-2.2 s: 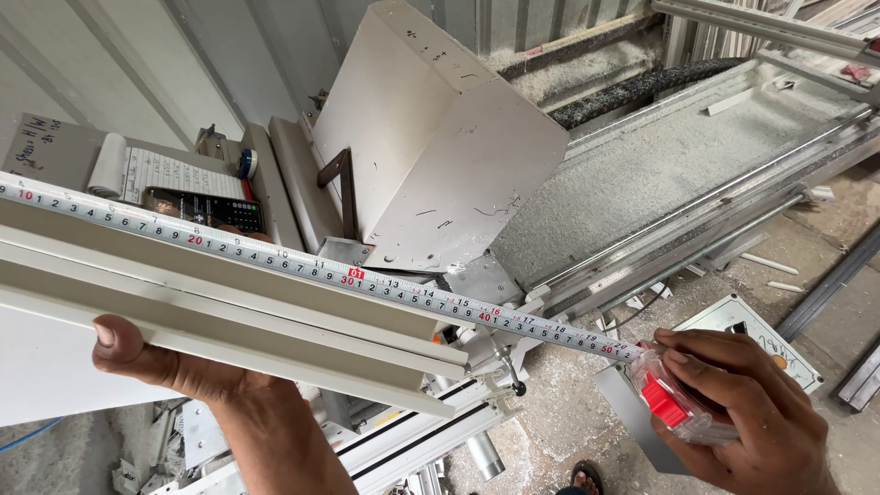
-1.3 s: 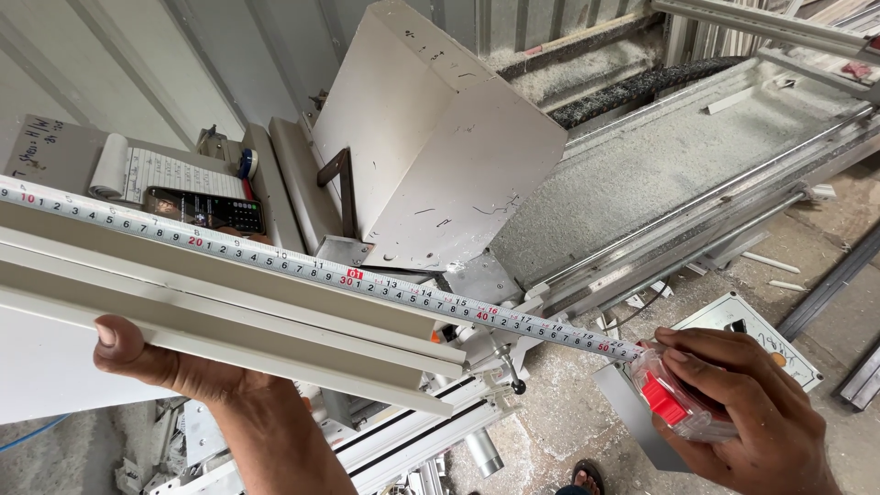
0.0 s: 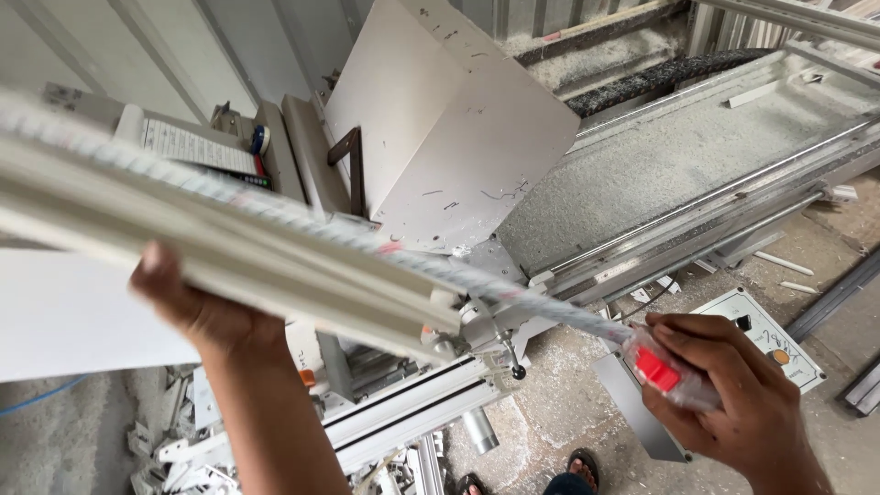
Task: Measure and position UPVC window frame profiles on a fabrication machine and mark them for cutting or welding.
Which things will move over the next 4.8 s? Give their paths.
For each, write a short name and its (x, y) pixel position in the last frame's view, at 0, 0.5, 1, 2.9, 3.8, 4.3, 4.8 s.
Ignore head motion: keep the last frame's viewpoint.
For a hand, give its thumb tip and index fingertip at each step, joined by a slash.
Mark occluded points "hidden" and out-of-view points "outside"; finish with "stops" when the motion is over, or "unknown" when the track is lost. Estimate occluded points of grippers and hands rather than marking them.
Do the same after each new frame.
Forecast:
red and clear tape measure: (668, 371) (781, 291) (807, 364) (544, 186) (597, 425) (608, 422) (623, 381)
white UPVC profile with black seals: (206, 247) (374, 294) (349, 312) (384, 278) stops
white UPVC profile with black seals: (360, 429) (360, 429) (360, 429) hidden (155, 279) (157, 284) (170, 223)
left hand: (154, 256)/(172, 179) (396, 316)/(372, 245) (368, 333)/(357, 285) unknown
right hand: (638, 381)/(662, 332) (760, 288)/(767, 274) (796, 352)/(798, 345) (528, 190)/(541, 169) (560, 432)/(603, 381) (573, 425)/(614, 374) (590, 384)/(619, 349)

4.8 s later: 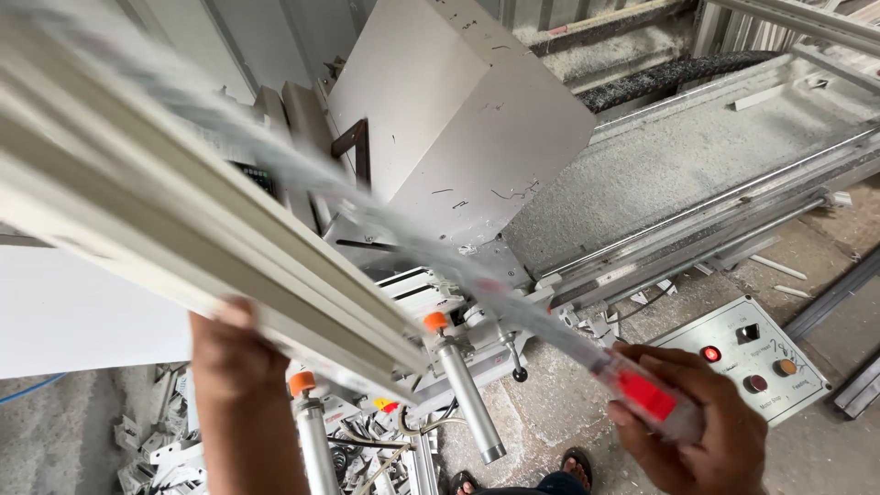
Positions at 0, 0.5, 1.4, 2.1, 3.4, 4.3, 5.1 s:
red and clear tape measure: (650, 395) (723, 322) (689, 347) stops
white UPVC profile with black seals: (399, 296) (399, 296) (329, 292) (298, 299) (326, 296) (326, 296) (301, 297)
white UPVC profile with black seals: (193, 234) (383, 405) (395, 405) stops
left hand: (245, 315)/(258, 258) (400, 443)/(377, 371) (313, 349)/(272, 343) (307, 331)/(278, 333) (307, 323)/(274, 325) (307, 325)/(277, 323) (310, 323)/(286, 322)
right hand: (617, 397)/(648, 362) (732, 312)/(727, 303) (481, 293)/(483, 274) (434, 272)/(433, 249) (439, 271)/(437, 250) stops

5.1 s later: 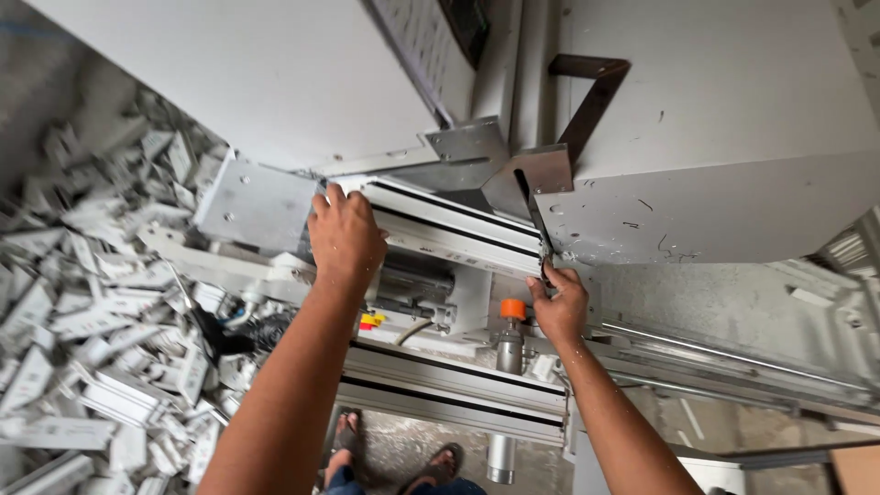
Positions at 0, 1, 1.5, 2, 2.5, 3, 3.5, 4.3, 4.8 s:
white UPVC profile with black seals: (443, 228) (459, 244) (419, 225) (427, 235) stops
left hand: (383, 234)/(360, 211) (452, 251)/(459, 218) (428, 231)/(414, 214) (421, 239)/(424, 215) (420, 235)/(423, 215) (422, 235)/(425, 218) (421, 239)/(427, 217) stops
right hand: (530, 279)/(544, 260) (482, 259)/(483, 244) (623, 448)/(625, 467) outside outside outside outside outside outside

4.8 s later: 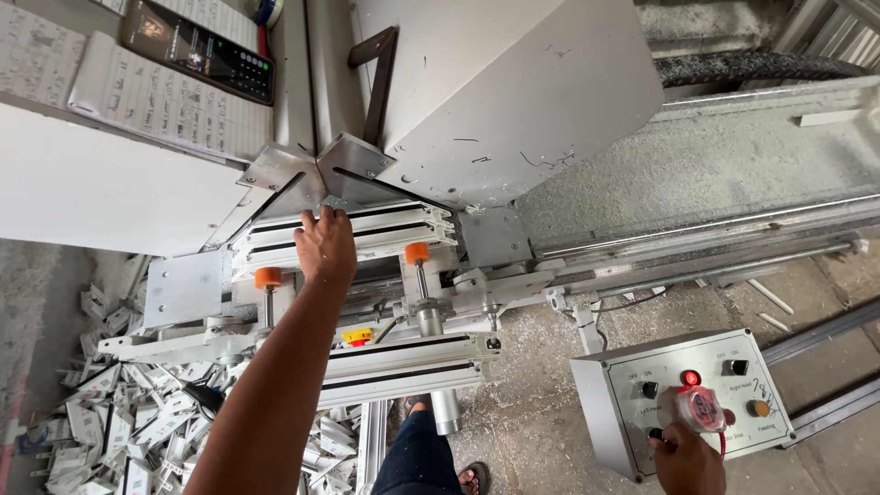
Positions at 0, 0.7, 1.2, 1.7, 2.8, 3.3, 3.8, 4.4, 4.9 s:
left hand: (337, 241)/(335, 221) (357, 259)/(337, 224) (326, 268)/(288, 245) (284, 272)/(250, 260) (287, 275)/(258, 261) stops
right hand: (656, 441)/(667, 444) (426, 249)/(446, 220) (408, 254)/(438, 230) (414, 253)/(439, 233) (415, 253)/(439, 233) (421, 254)/(445, 238) stops

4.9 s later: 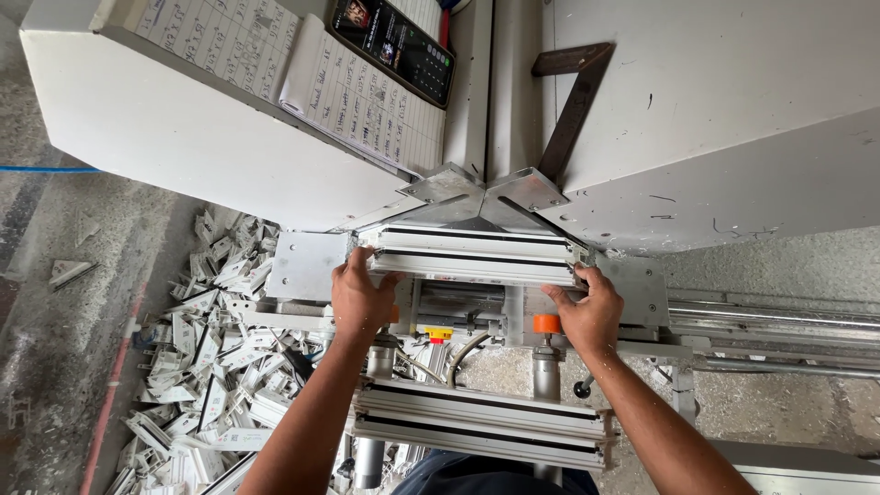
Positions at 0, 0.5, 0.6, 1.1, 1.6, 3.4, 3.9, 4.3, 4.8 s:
white UPVC profile with black seals: (473, 257) (472, 255) (470, 255) (466, 252) (466, 255) (468, 229) (461, 240) (457, 238) (458, 246)
left hand: (400, 276)/(371, 253) (398, 275)/(370, 253) (396, 275)/(369, 253) (395, 274)/(368, 251) (458, 287)/(457, 249) (404, 265)/(346, 245) (390, 271)/(344, 237) (391, 272)/(353, 240) (459, 269)/(446, 239)
right hand: (543, 286)/(573, 276) (543, 284)/(572, 271) (543, 282)/(571, 270) (493, 283)/(510, 246) (496, 277)/(496, 254) unknown

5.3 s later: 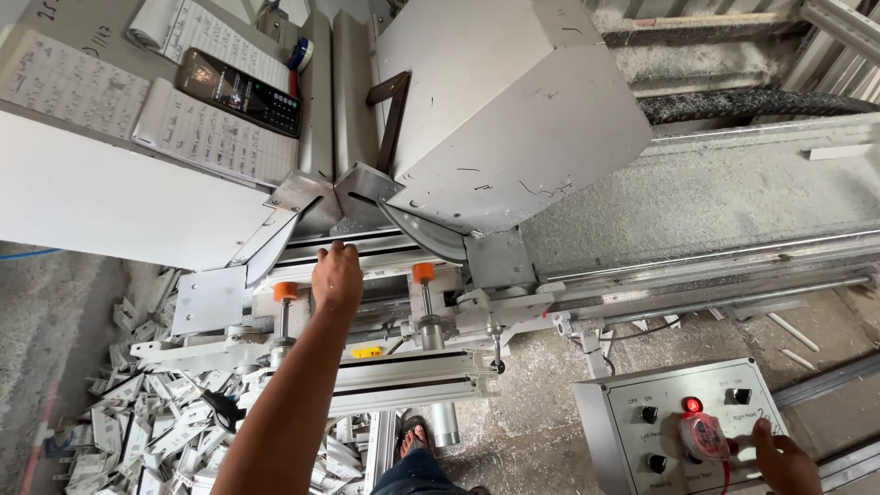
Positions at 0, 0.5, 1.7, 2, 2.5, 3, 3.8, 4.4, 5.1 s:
red and clear tape measure: (703, 436) (703, 436) (693, 423) (698, 431) (670, 283) (677, 127) (629, 447) (631, 446) (710, 420)
white UPVC profile with black seals: (357, 257) (357, 256) (349, 256) (359, 254) (440, 208) (485, 233) (265, 182) (268, 202) (350, 130)
left hand: (356, 272)/(351, 262) (349, 265)/(350, 259) (364, 265)/(357, 222) (368, 263)/(368, 225) (441, 305)/(434, 231) (412, 256)/(431, 210) (139, 160)/(221, 87) (127, 189)/(202, 108) (388, 273)/(383, 168)
right hand: (759, 416)/(769, 440) (688, 448)/(705, 457) (686, 425)/(730, 412) (690, 429)/(717, 423) (655, 292)/(667, 264) (622, 133)/(642, 100) (579, 433)/(627, 391) (576, 435)/(624, 391) (653, 418)/(695, 392)

